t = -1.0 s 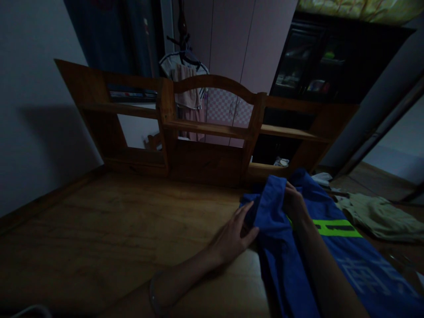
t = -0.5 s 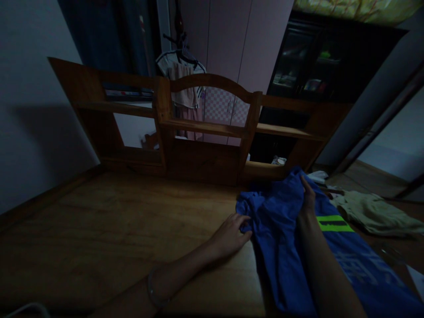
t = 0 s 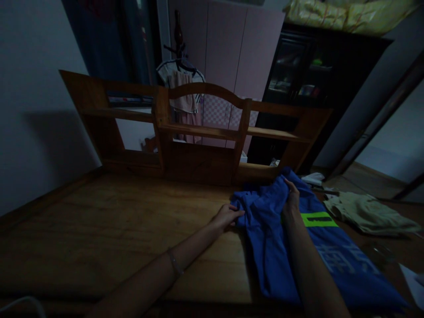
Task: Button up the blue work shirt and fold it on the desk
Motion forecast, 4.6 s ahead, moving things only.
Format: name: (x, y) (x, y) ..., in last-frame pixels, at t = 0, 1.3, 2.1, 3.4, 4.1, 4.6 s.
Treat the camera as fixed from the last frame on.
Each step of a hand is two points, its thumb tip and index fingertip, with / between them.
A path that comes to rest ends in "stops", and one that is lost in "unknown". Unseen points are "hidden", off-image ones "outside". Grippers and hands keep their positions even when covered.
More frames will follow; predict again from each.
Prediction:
left hand: (244, 211)/(240, 210) (263, 204)/(258, 199) (220, 203)/(217, 206) (213, 204)/(220, 199) (213, 203)/(219, 194) (213, 204)/(219, 194)

